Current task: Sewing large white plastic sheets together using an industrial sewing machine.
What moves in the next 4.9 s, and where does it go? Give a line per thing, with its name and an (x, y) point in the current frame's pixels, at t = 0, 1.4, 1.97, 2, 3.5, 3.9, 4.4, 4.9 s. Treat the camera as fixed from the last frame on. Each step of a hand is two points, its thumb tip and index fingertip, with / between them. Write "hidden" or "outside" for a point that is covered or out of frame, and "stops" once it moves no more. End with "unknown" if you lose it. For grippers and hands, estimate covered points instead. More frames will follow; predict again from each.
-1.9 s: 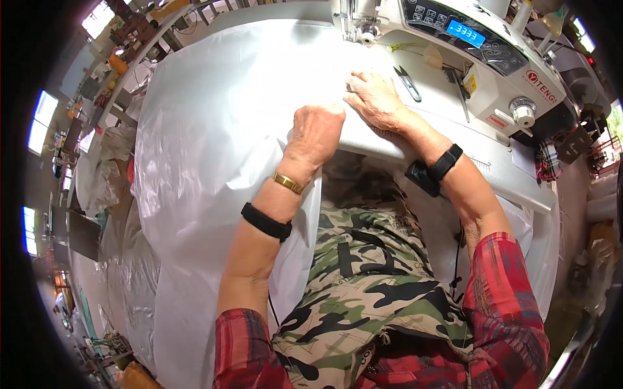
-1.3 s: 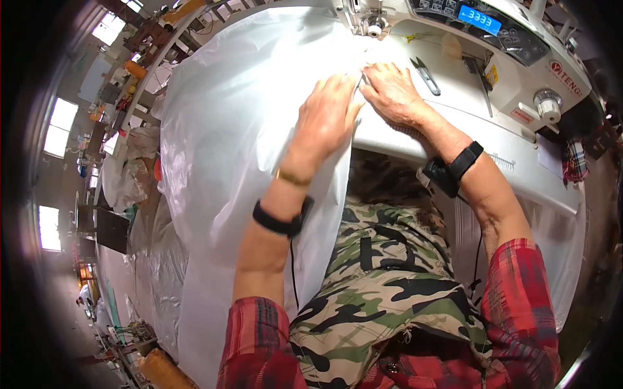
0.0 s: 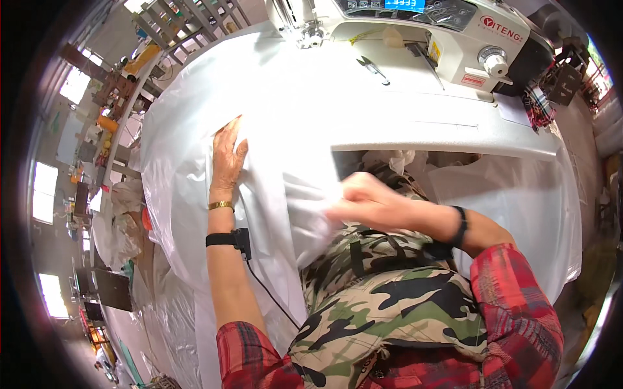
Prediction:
large white plastic sheet: (248, 136) (251, 170) (245, 184) (246, 185) (254, 211) stops
left hand: (250, 138)/(240, 117) (234, 228)/(234, 223) (221, 207)/(216, 217) (229, 211)/(222, 221) (324, 258)/(318, 229) (298, 242)/(293, 230) (332, 249)/(329, 256) (331, 242)/(330, 237)
right hand: (327, 214)/(339, 222) (312, 147)/(313, 131) (318, 225)/(315, 231) (324, 245)/(320, 249) (342, 255)/(340, 265) (345, 263)/(353, 272) (337, 284)/(346, 275) (338, 299)/(351, 288)

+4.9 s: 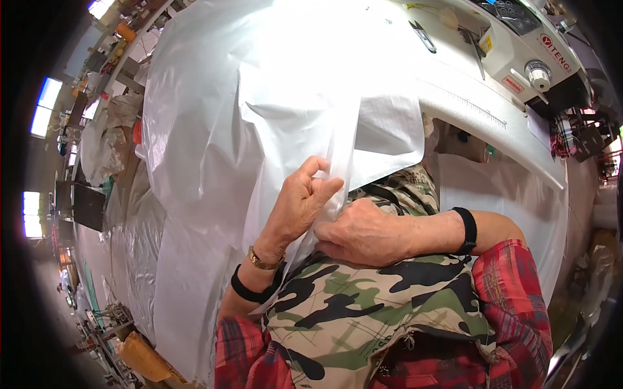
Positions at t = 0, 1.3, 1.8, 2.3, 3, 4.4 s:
large white plastic sheet: (263, 122) (264, 123) (264, 121) (256, 124) (247, 143) (239, 134)
left hand: (335, 181)/(333, 178) (308, 176)/(300, 180) (303, 172)/(289, 177) (288, 168)/(283, 171) (325, 181)/(319, 188) (305, 177)/(302, 174)
right hand: (324, 248)/(340, 239) (330, 181)/(329, 186) (402, 175)/(393, 153) (367, 215)/(378, 208) (338, 226)/(338, 215) (328, 88)/(330, 83)

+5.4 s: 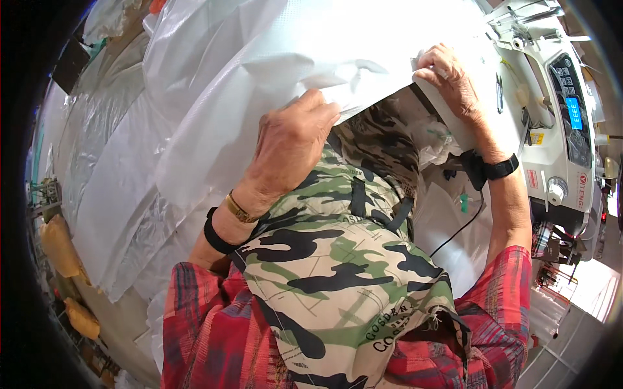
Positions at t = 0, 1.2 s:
large white plastic sheet: (273, 63) (342, 4)
left hand: (333, 117)/(339, 108) (397, 100)/(390, 97)
right hand: (416, 73)/(418, 68) (442, 57)/(455, 56)

